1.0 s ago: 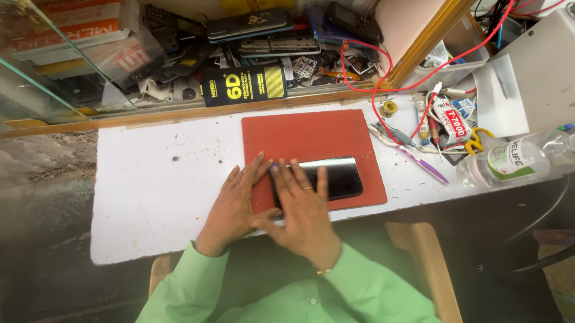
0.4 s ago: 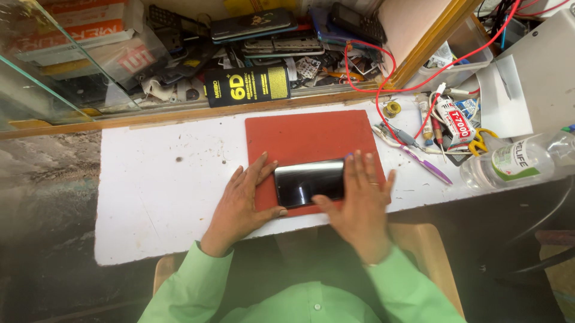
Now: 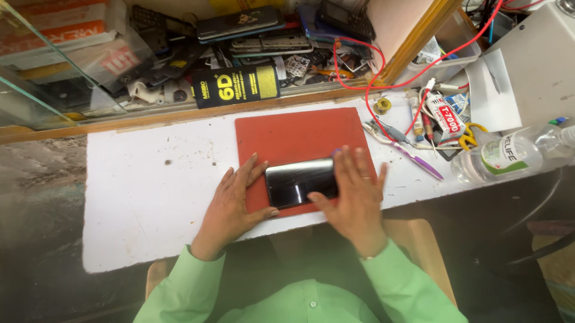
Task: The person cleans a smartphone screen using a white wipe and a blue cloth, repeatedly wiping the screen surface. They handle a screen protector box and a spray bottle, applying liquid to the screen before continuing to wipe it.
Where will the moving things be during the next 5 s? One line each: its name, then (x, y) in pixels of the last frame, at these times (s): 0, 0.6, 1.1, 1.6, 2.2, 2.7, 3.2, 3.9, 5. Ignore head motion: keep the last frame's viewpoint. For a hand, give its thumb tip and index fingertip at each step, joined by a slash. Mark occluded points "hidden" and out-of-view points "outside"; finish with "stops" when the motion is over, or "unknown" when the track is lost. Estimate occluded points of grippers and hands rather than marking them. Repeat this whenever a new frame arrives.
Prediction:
small blue cloth: (337, 153) (352, 180) (352, 182) (338, 185) (316, 186) (279, 189) (275, 180) (269, 175) hidden
right hand: (306, 202)/(336, 159) (327, 222)/(357, 176) (330, 228)/(359, 183) (303, 231)/(338, 180) (284, 242)/(321, 188) (257, 244)/(291, 186) (260, 238)/(287, 182) (249, 236)/(275, 176) (295, 193)/(330, 152)

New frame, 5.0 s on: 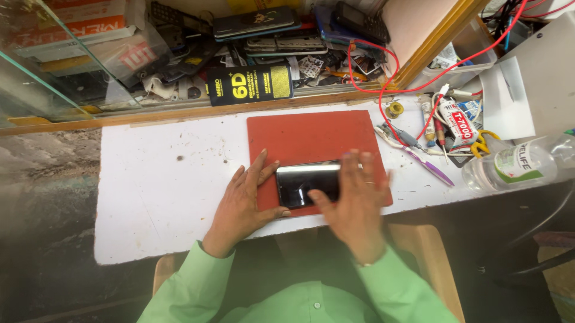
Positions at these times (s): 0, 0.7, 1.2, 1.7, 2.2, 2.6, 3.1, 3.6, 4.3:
small blue cloth: hidden (316, 161) (353, 154) (359, 173) (358, 180) (357, 185) (321, 189) (292, 196) (330, 157)
left hand: (289, 216)/(264, 153) (285, 212)/(262, 150) (288, 213)/(262, 150) (287, 215)/(262, 150) (280, 214)/(269, 158) stops
right hand: (303, 193)/(340, 154) (286, 204)/(320, 161) (317, 194)/(347, 158) (335, 213)/(365, 172) (286, 255)/(318, 195) (317, 232)/(359, 185) (289, 241)/(330, 185) (271, 252)/(305, 195) (307, 203)/(337, 159)

